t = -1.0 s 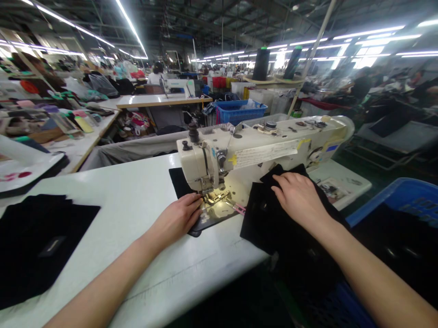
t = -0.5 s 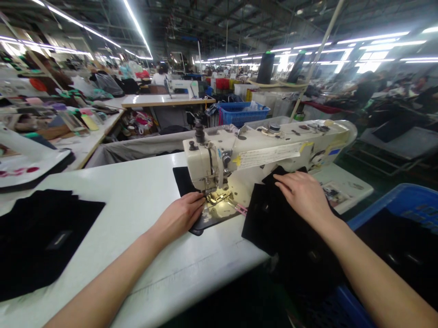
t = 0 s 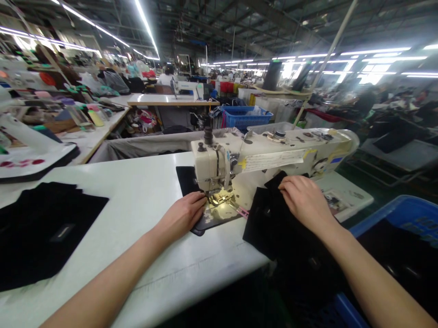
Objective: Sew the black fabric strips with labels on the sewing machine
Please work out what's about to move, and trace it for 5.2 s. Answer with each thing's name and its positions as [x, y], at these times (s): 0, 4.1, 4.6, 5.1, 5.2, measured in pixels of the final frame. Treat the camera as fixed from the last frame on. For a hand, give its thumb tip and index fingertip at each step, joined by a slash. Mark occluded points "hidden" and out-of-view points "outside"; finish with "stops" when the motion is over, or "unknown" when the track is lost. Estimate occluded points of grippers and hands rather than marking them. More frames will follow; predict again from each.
black fabric strip with label: [190, 190] [158, 218] stops
metal bobbin case: hidden hidden [239, 284] [228, 257] [225, 252]
empty silver bobbin: hidden hidden hidden [293, 224] [309, 204]

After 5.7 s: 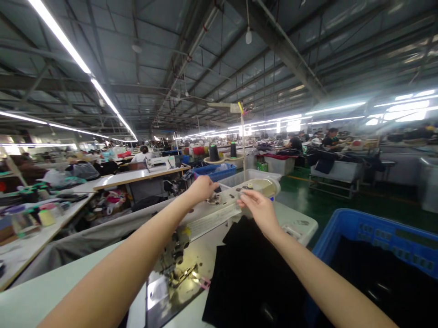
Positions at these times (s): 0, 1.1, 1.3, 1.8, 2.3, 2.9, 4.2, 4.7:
left hand: [217, 186]/[213, 193] [206, 199]/[205, 206] [207, 204]/[207, 209] [202, 203]/[202, 206] [206, 202]/[205, 204] [204, 202]/[203, 204] [207, 200]/[205, 201] [208, 198]/[206, 202]
right hand: [240, 194]/[238, 193] [226, 193]/[224, 197] [228, 192]/[226, 194] [219, 196]/[217, 201] [217, 194]/[215, 199] [216, 195]/[215, 201] [216, 193]/[216, 196] [217, 192]/[217, 195]

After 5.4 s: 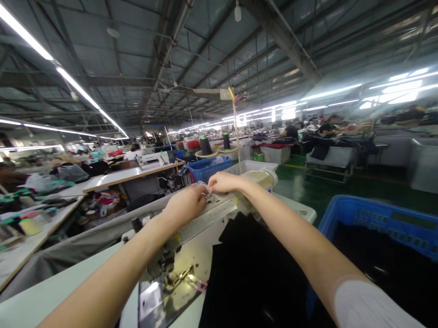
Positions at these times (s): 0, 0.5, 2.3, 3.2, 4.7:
pink thread snips: [197, 285] [197, 285] [186, 275] [209, 195] [247, 205]
right hand: [212, 191]/[208, 192] [232, 154]/[234, 161] [195, 288]/[193, 289] [213, 199]/[208, 195] [245, 203]/[253, 202]

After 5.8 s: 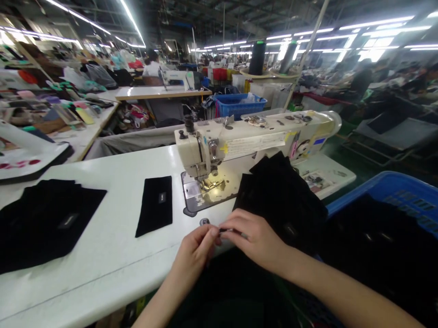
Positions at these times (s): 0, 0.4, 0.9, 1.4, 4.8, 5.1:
metal bobbin case: [205, 222] [221, 223] [221, 221] [233, 233] hidden hidden
silver bobbin wound with black thread: [217, 233] [217, 223] [219, 222] [229, 233] hidden hidden
left hand: [221, 227]/[219, 238] [214, 220]/[214, 214] [225, 225]/[220, 214] [232, 230]/[227, 225] [184, 260]/[192, 249] [165, 204]/[163, 188]
right hand: [223, 233]/[219, 233] [220, 223]/[219, 223] [225, 221]/[227, 227] [229, 218]/[234, 224] [212, 242]/[206, 228] [208, 245]/[206, 231]

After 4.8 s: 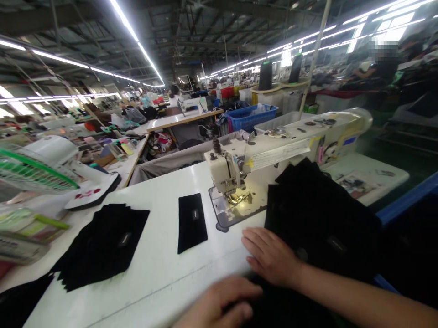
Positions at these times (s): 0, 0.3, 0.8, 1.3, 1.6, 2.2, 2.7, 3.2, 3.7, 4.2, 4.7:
black fabric strip with label: [192, 221] [195, 218] [224, 254] [222, 254] [243, 249] [241, 252] [240, 252] [240, 252] [240, 251] [239, 246] [240, 246]
pink thread snips: [320, 151] [320, 151] [323, 144] [336, 160] [261, 204] [247, 213] [246, 213] [246, 214] [249, 208] [241, 213] [242, 211]
left hand: [230, 274]/[235, 264] [200, 218]/[196, 203] [222, 233]/[221, 222] [224, 218]/[222, 216] [239, 216]/[238, 217] [239, 218]/[240, 221] [239, 218]/[241, 221] [239, 219]/[241, 222] [239, 217]/[240, 221] [236, 212]/[234, 217] [237, 214]/[235, 213]
right hand: [250, 257]/[241, 242] [246, 260]/[242, 245] [317, 148]/[322, 147] [332, 153]/[330, 149] [266, 207]/[256, 208] [244, 215]/[240, 209] [244, 215]/[239, 209] [243, 216]/[237, 210] [244, 211]/[242, 206] [245, 216]/[245, 219] [240, 216]/[243, 219]

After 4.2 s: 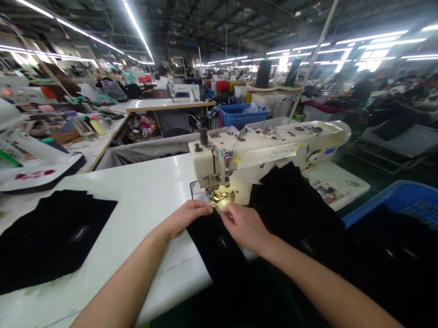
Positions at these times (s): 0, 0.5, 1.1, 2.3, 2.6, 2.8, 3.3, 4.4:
black fabric strip with label: [216, 246] [216, 246] [215, 238] [219, 251] [217, 252] [217, 254] [216, 250] [209, 234]
pink thread snips: [222, 211] [223, 210] [241, 199] [232, 205] [228, 208] [240, 191] [238, 237] [286, 174]
left hand: [216, 210]/[214, 215] [217, 213]/[215, 211] [208, 204]/[205, 205] [218, 220]/[213, 214] [220, 221]/[214, 217] [220, 222]/[214, 216] [212, 216]/[211, 215] [209, 201]/[208, 199]
right hand: [226, 215]/[225, 218] [220, 215]/[222, 218] [234, 200]/[241, 209] [220, 211]/[226, 217] [219, 212]/[225, 220] [231, 194]/[234, 204] [236, 244]/[228, 242] [285, 178]/[278, 182]

